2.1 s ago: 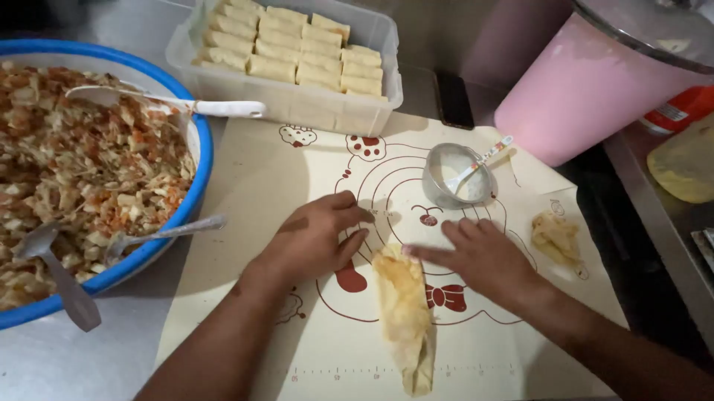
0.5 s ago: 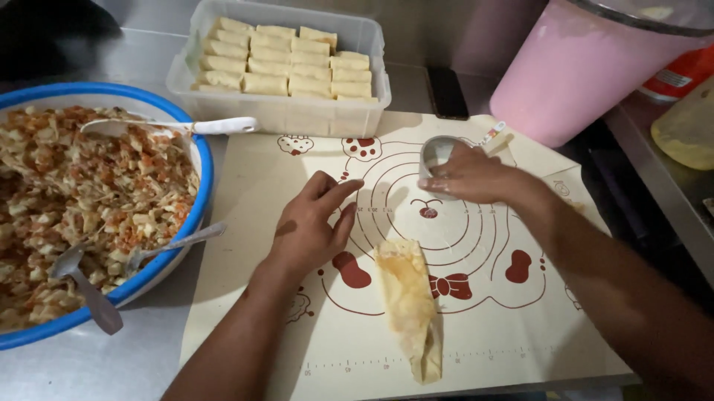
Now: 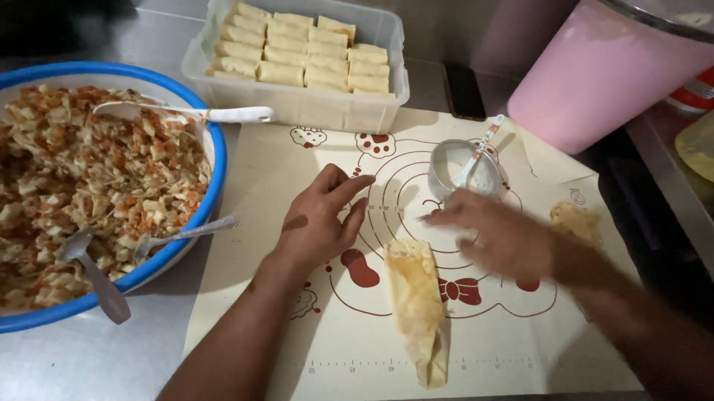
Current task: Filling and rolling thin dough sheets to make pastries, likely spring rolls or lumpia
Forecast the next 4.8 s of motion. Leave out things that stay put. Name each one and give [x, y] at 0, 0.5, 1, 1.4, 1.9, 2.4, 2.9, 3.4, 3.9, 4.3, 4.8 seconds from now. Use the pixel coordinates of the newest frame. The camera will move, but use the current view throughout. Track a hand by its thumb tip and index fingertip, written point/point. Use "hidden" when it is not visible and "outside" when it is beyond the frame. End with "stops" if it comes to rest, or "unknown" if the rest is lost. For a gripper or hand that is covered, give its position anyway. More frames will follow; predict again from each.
filled spring roll: [417, 310] [417, 310] [417, 310] [417, 310] [424, 309] [426, 317] [423, 311] [418, 307] [421, 307] [420, 293] [417, 284]
left hand: [359, 201]/[371, 182] [357, 199]/[368, 179] [377, 221]/[406, 191] [403, 381]/[418, 356] outside outside [416, 392]/[431, 368] [428, 392]/[421, 390] [436, 395]/[422, 396] [424, 336]/[423, 329] [416, 316]/[411, 306]
right hand: [458, 239]/[425, 219] [427, 250]/[381, 245] [492, 251]/[451, 226] [471, 365]/[464, 355] [471, 344]/[444, 341] [482, 346]/[466, 354] [461, 354]/[441, 349] [446, 388]/[433, 377] [447, 386]/[445, 381] [446, 328]/[444, 326] [430, 352]/[429, 329]

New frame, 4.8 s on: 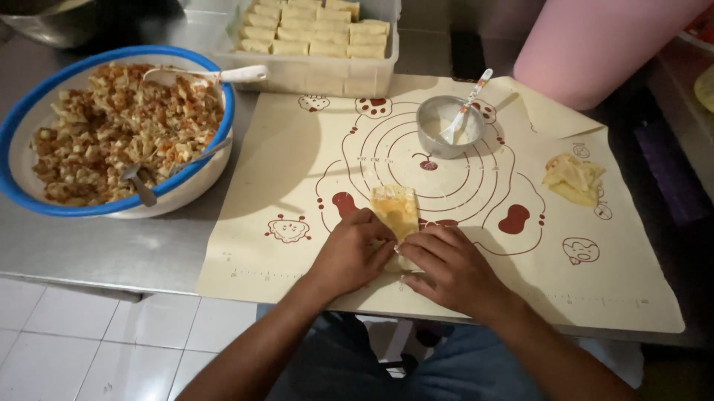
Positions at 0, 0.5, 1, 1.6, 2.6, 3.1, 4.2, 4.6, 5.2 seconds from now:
filled spring roll: [396, 221] [396, 216] [396, 216] [397, 212] [402, 204] [397, 192] [395, 183] [390, 180] [382, 178]
left hand: [393, 247]/[391, 239] [389, 257]/[397, 241] [393, 250]/[396, 240] [392, 247]/[396, 223] [385, 223]/[395, 203] [390, 204]/[395, 184] [374, 191]/[380, 182] [350, 141]/[355, 128] [341, 135]/[346, 122]
right hand: [399, 272]/[397, 250] [412, 254]/[408, 233] [411, 250]/[400, 244] [410, 244]/[402, 223] [416, 227]/[408, 199] [409, 204]/[404, 175] [411, 190]/[402, 176] [406, 200]/[394, 171] [384, 188]/[384, 181]

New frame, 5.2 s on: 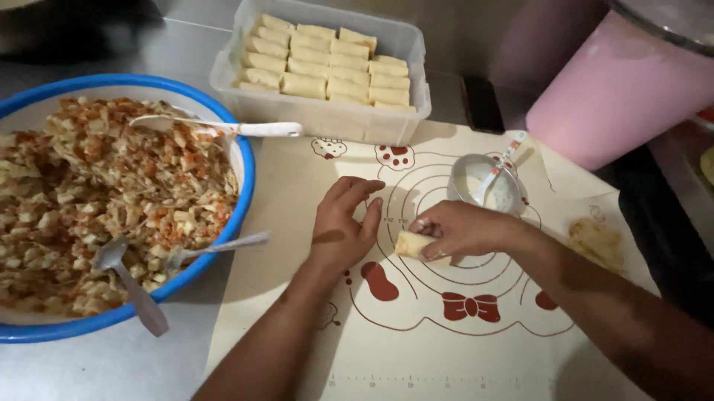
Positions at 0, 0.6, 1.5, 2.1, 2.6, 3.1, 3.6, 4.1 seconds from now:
filled spring roll: [417, 246] [377, 49] [384, 41] [383, 57] [393, 61] stops
left hand: [376, 198]/[383, 184] [389, 214]/[400, 194] [400, 220]/[410, 203] [395, 220]/[408, 197] [400, 225]/[418, 203] [377, 225]/[388, 209] unknown
right hand: [421, 259]/[415, 246] [392, 55]/[374, 45] [394, 58]/[385, 44] [393, 59]/[382, 53] [468, 42]/[462, 34] outside outside outside

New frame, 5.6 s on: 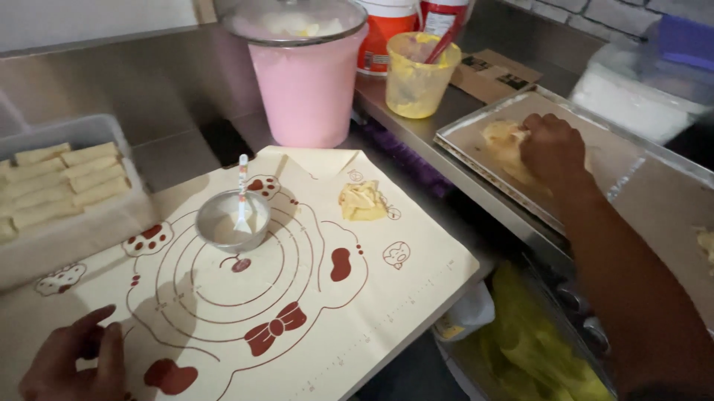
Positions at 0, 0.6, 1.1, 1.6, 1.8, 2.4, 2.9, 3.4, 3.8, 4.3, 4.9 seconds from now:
round thin dough sheet: [509, 148] [523, 154] [581, 158] [530, 188] [481, 215] [307, 390] outside outside [295, 386] outside [287, 359]
left hand: [110, 328]/[110, 308] [113, 326]/[113, 307] [110, 325]/[114, 309] [218, 340]/[222, 309] [305, 353]/[278, 274] outside/[270, 380] outside/[279, 350] outside/[229, 392] outside/[236, 345] outside/[260, 356] outside/[233, 343]
right hand: [529, 139]/[525, 128] [537, 135]/[532, 125] [643, 147]/[654, 143] unknown

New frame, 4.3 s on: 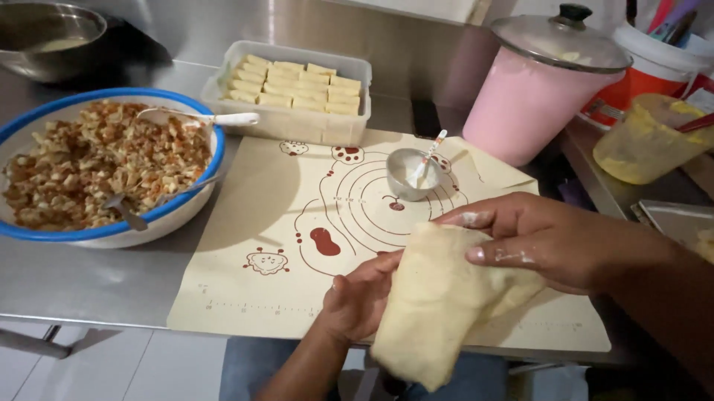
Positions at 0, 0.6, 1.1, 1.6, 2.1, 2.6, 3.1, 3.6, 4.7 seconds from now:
round thin dough sheet: [444, 299] [427, 276] [401, 274] [389, 279] [376, 275] stops
metal spoon with wide handle: [125, 212] [125, 212] [125, 212] [125, 212] [125, 212] [125, 212] [125, 212] hidden [50, 140]
metal spoon with slim shiny handle: [190, 188] [190, 188] [190, 188] [190, 188] [190, 188] [190, 188] [190, 188] hidden [131, 195]
left hand: [337, 282]/[418, 257] [378, 266]/[400, 240] [365, 257]/[392, 238] [358, 241]/[377, 224] [346, 230]/[356, 218] [338, 212]/[342, 200] [378, 285]/[362, 237] [222, 232]/[233, 167] [32, 136]/[19, 128]
right hand: [467, 260]/[427, 237] [480, 261]/[459, 234] [468, 269]/[449, 243] [437, 249]/[418, 232] [414, 240]/[402, 221] [419, 222]/[411, 204] [387, 298]/[397, 241] [333, 231]/[321, 197] [154, 184]/[152, 191]

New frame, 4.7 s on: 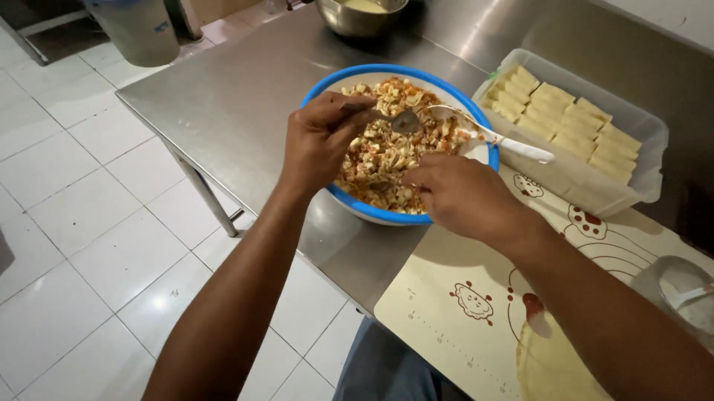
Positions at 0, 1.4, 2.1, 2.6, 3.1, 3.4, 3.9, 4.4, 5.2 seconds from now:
metal spoon with wide handle: [385, 118] [411, 114] outside outside outside outside outside outside outside
metal spoon with slim shiny handle: [396, 183] [585, 288] outside outside outside outside outside outside outside
left hand: [377, 111]/[375, 101] [365, 118]/[359, 109] outside outside outside outside outside outside outside
right hand: [423, 184]/[412, 186] [630, 306]/[593, 288] outside outside outside outside outside outside outside

